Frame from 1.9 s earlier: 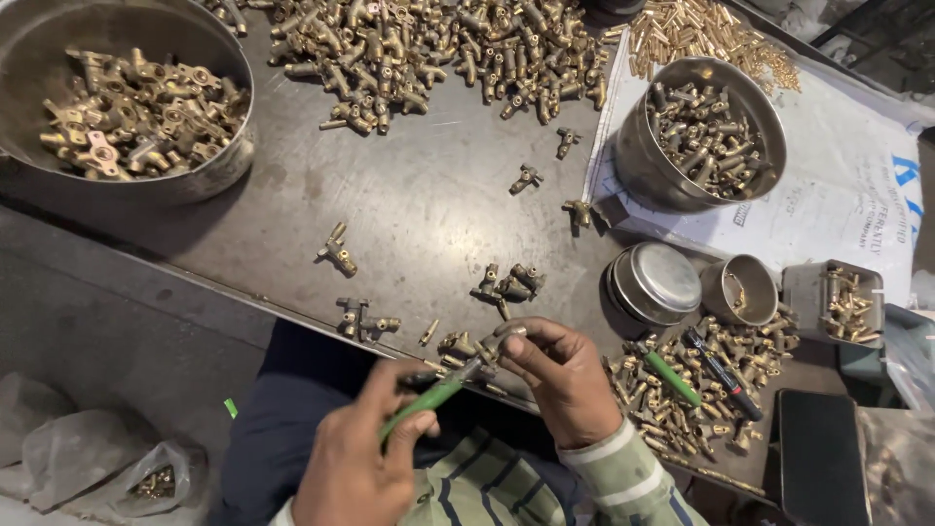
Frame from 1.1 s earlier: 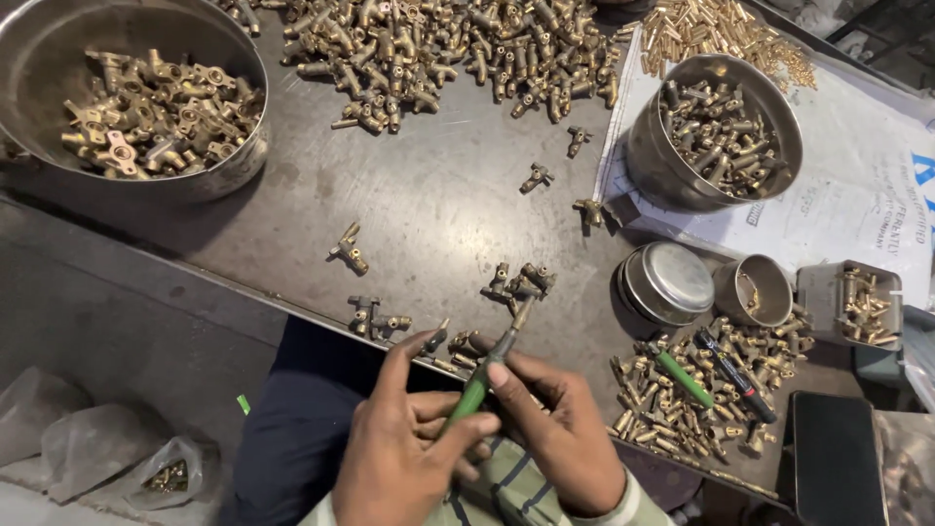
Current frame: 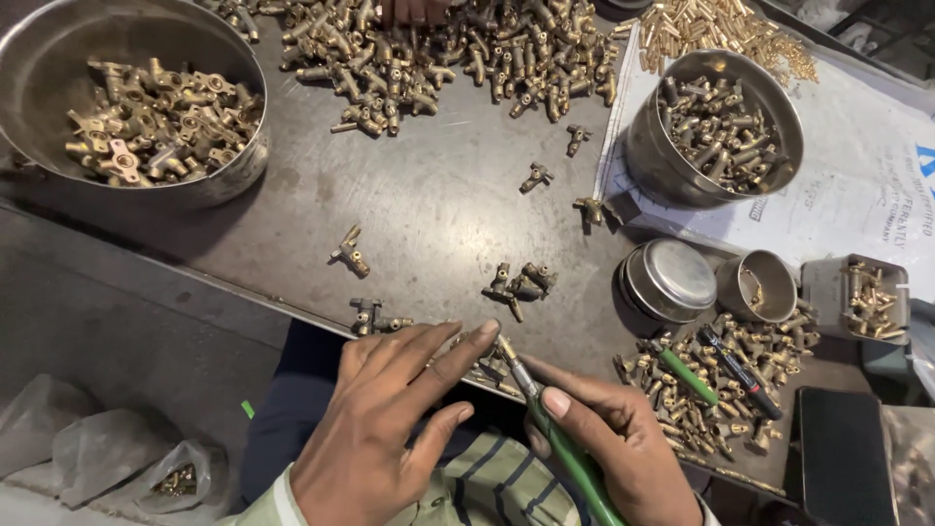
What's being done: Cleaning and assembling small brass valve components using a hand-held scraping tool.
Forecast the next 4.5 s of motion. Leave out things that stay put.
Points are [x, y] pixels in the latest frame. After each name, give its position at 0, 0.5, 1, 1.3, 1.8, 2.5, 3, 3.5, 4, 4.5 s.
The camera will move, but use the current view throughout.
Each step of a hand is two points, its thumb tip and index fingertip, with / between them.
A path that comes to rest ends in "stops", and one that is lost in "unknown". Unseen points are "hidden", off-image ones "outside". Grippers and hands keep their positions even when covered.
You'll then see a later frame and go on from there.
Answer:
green-handled hand tool: [570, 456] [547, 430] [418, 380] [445, 368] [438, 388] [437, 393] [435, 374] [440, 413] [446, 377] [435, 381]
brass valve body: hidden hidden [536, 306] [513, 318] [513, 333] [542, 330] [514, 337] [549, 326] [509, 345] [507, 338]
tapered brass pin: [505, 348] [503, 309] [506, 320] [508, 323] [511, 327] [516, 332] [520, 338] [524, 344] hidden hidden
left hand: [463, 413]/[483, 322] [476, 421]/[445, 308] [396, 396]/[379, 350] [406, 397]/[415, 355] [403, 404]/[381, 357] [418, 401]/[421, 362] [398, 393]/[404, 367] [426, 397]/[435, 365] [400, 416]/[416, 378] [404, 403]/[405, 376]
right hand: [552, 403]/[522, 367] [538, 373]/[516, 340] [560, 296]/[532, 277] [526, 310]/[510, 290] [533, 332]/[521, 321] [559, 314]/[540, 316] [537, 324]/[520, 325] [579, 328]/[561, 307] [532, 343]/[518, 318] [525, 346]/[512, 342]

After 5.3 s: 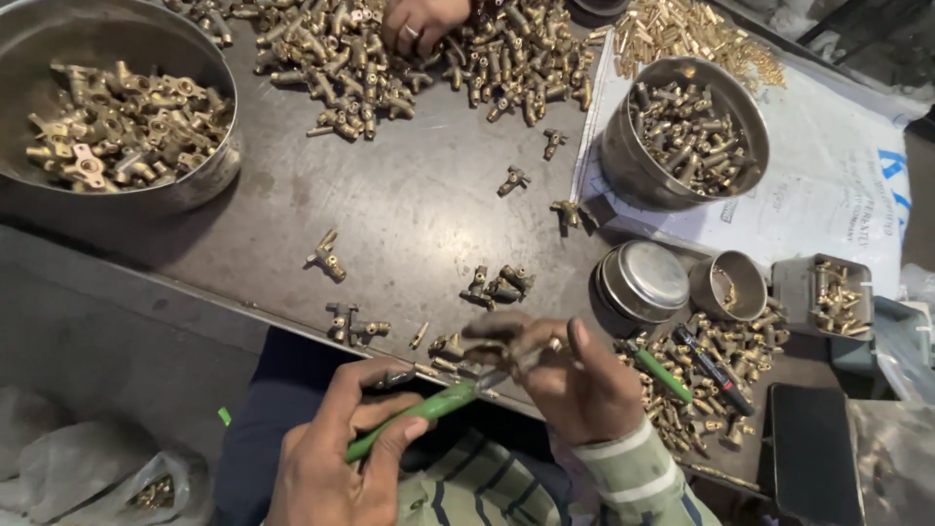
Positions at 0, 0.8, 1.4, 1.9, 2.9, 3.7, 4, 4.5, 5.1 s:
green-handled hand tool: [424, 413] [416, 401] [430, 392] [574, 279] [473, 358] [443, 448] [431, 462] [418, 419] [463, 430]
brass valve body: [523, 355] [496, 348] [503, 369] [579, 384] hidden hidden hidden hidden hidden
brass valve body: [503, 291] [503, 291] [503, 291] [503, 291] [503, 291] [503, 291] [503, 291] [527, 291] [557, 393]
tapered brass pin: [496, 312] [496, 312] [496, 312] [496, 312] [580, 334] [535, 429] [523, 428] [497, 367] [538, 401]
left hand: [410, 418]/[397, 367] [394, 412]/[387, 356] [413, 396]/[399, 331] [554, 290]/[547, 230] [459, 357]/[450, 319] [418, 459]/[412, 418] [420, 470]/[418, 421] [409, 426]/[392, 392] [429, 450]/[434, 413]
right hand: [580, 325]/[518, 357] [507, 350]/[495, 338] [551, 338]/[514, 337] [589, 374]/[571, 368] [592, 336]/[594, 320] [546, 441]/[538, 424] [532, 442]/[519, 415] [541, 305]/[540, 280] [573, 386]/[557, 381]

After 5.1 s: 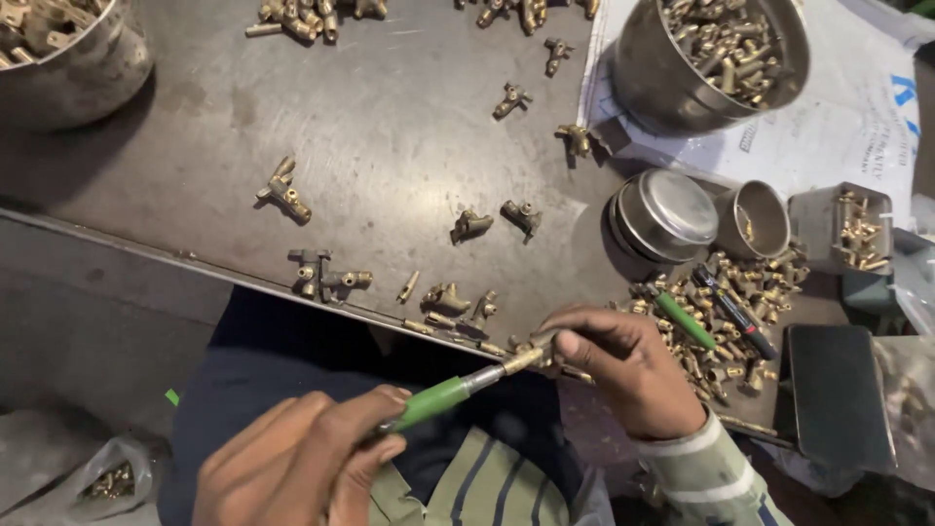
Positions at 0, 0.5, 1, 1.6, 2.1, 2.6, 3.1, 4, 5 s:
green-handled hand tool: [424, 405] [432, 438] [420, 443] [448, 448] [452, 406] [453, 436] [575, 457] [566, 461] [461, 387]
brass valve body: [544, 351] [538, 381] [527, 392] [535, 384] [521, 365] [576, 389] hidden hidden [577, 318]
tapered brass pin: [522, 361] hidden hidden hidden hidden [524, 333] [516, 335] [508, 358] [556, 334]
left hand: [378, 434]/[382, 385] [406, 442]/[399, 407] [394, 447]/[384, 408] [415, 455]/[405, 413] [417, 445]/[411, 393] [430, 431]/[442, 370] [452, 441]/[444, 342] [471, 441]/[518, 372] [425, 398]/[426, 364]
right hand: [563, 340]/[543, 336] [561, 379]/[545, 361] [556, 384]/[535, 371] [548, 388]/[537, 373] [535, 358]/[521, 360] [588, 367]/[551, 347] [557, 411]/[540, 368] [558, 429]/[530, 384] [596, 309]/[566, 286]

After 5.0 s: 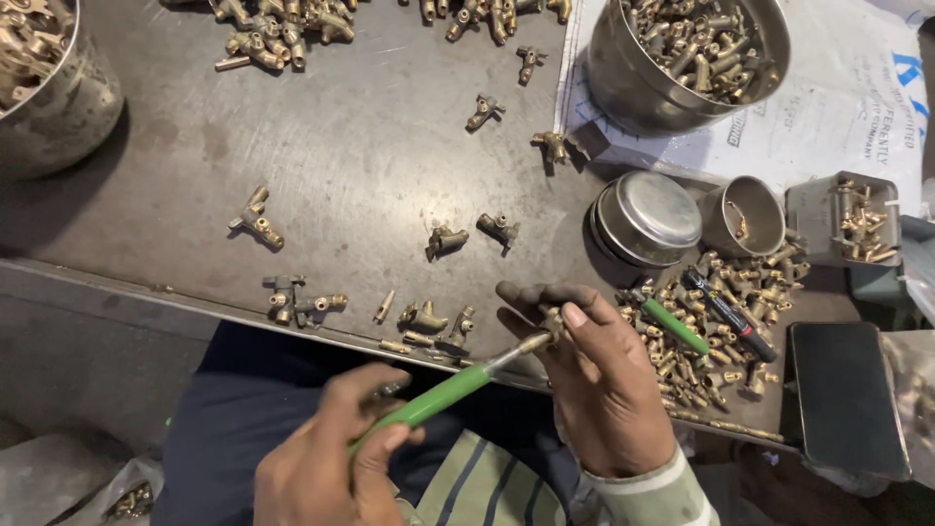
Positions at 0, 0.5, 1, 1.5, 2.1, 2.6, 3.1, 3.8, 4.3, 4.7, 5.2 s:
green-handled hand tool: [431, 402] [413, 398] [430, 409] [428, 421] [425, 396] [439, 426] [424, 438] [417, 403] [402, 433] [393, 425] [386, 410]
brass valve body: [552, 324] [522, 321] [527, 336] [554, 320] [513, 342] [552, 332] [511, 373] [509, 346] [510, 373] [496, 357] [562, 305]
left hand: [394, 414]/[394, 380] [384, 417]/[360, 371] [415, 415]/[399, 383] [409, 428]/[405, 385] [360, 423]/[379, 399] [398, 438]/[407, 378] [398, 444]/[385, 388] [384, 422]/[376, 386] [386, 445]/[368, 399] [382, 439]/[355, 387] [372, 422]/[341, 376]
right hand: [573, 315]/[543, 292] [551, 316]/[530, 297] [547, 331]/[533, 319] [590, 309]/[563, 305] [534, 346]/[519, 333] [582, 336]/[559, 307] [604, 360]/[582, 407] [527, 361]/[504, 319] [523, 373]/[516, 352] [526, 338]/[508, 326] [591, 300]/[573, 286]

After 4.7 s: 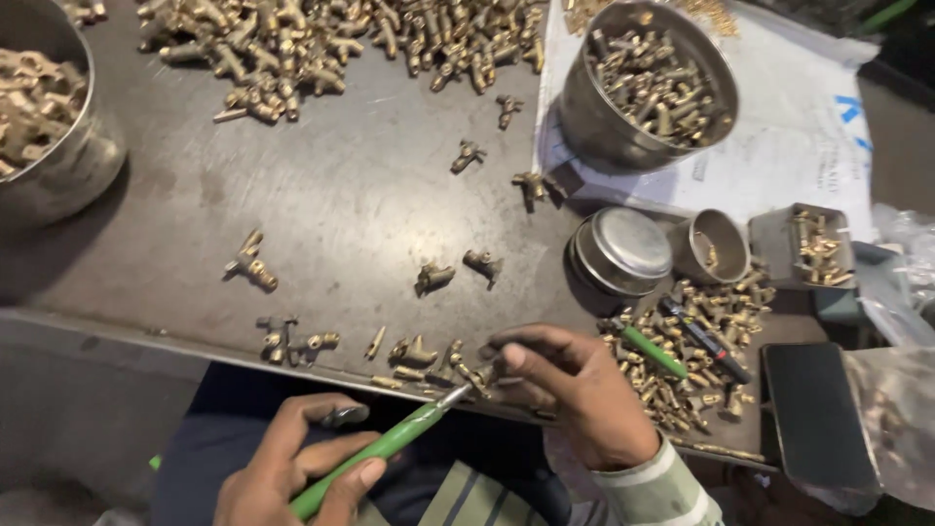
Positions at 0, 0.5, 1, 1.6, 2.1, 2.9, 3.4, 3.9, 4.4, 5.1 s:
green-handled hand tool: [387, 446] [379, 431] [367, 425] [364, 423] [279, 452] [389, 421] [359, 441] [392, 418] [415, 422] [417, 462]
brass valve body: [485, 374] [546, 321] hidden hidden hidden hidden hidden hidden hidden hidden
brass valve body: [482, 266] [482, 266] [482, 266] [502, 304] [499, 313] [499, 313] [509, 319] [494, 360] [478, 385] [489, 395]
left hand: [376, 460]/[348, 409] [366, 444]/[335, 399] [341, 442]/[312, 409] [338, 440]/[323, 406] [259, 468]/[236, 435] [352, 453]/[348, 415] [346, 454]/[321, 419] [338, 471]/[353, 415] [372, 460]/[383, 437] [383, 477]/[367, 435]
right hand: [513, 354]/[496, 344] [573, 315]/[556, 303] [597, 202]/[579, 199] [508, 286]/[515, 307] [390, 352]/[372, 334] [488, 376]/[469, 362] [533, 334]/[506, 304] [509, 372]/[493, 350] [500, 389]/[482, 369] [506, 394]/[495, 382]

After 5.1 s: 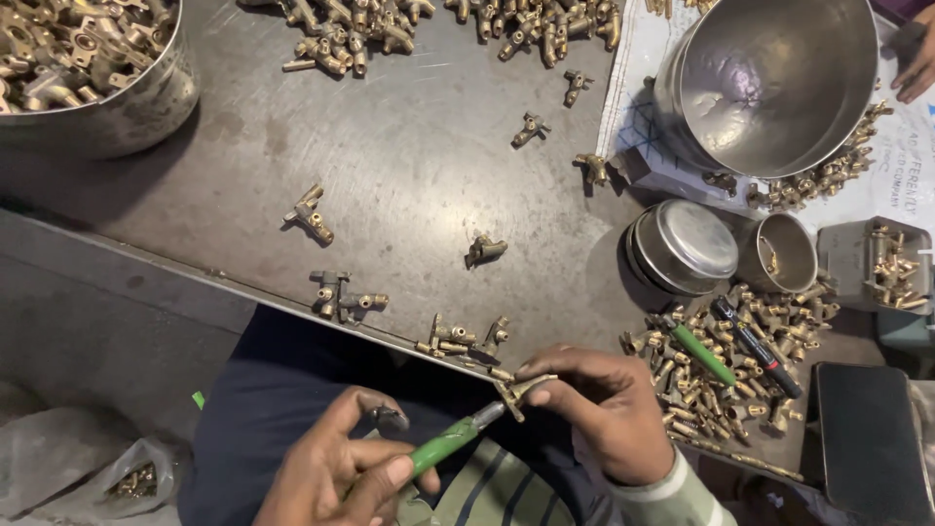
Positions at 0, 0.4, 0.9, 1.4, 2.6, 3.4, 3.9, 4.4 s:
green-handled hand tool: [438, 449] [378, 406] [392, 423] [424, 408] [359, 398] [423, 438] [420, 435] [449, 433]
brass valve body: [522, 392] [545, 330] hidden hidden hidden hidden [580, 322] [580, 322]
brass valve body: [495, 335] [495, 335] [529, 347] [511, 365] hidden hidden [545, 325] [545, 325]
brass valve body: [485, 250] [485, 250] [485, 250] [485, 250] [471, 246] [517, 395] [518, 392] [526, 377]
tapered brass pin: hidden [456, 331] [487, 363] hidden [444, 325] hidden hidden hidden
left hand: [403, 459]/[390, 415] [351, 428]/[346, 387] [375, 437]/[356, 403] [389, 435]/[390, 403] [341, 406]/[331, 375] [387, 445]/[384, 411] [391, 454]/[385, 411] [417, 455]/[413, 413]
right hand: [539, 393]/[527, 378] [547, 336]/[536, 305] [547, 352]/[538, 332] [542, 367]/[519, 330] [496, 259]/[485, 233] [539, 392]/[522, 365] [542, 395]/[527, 381] [543, 379]/[528, 356]

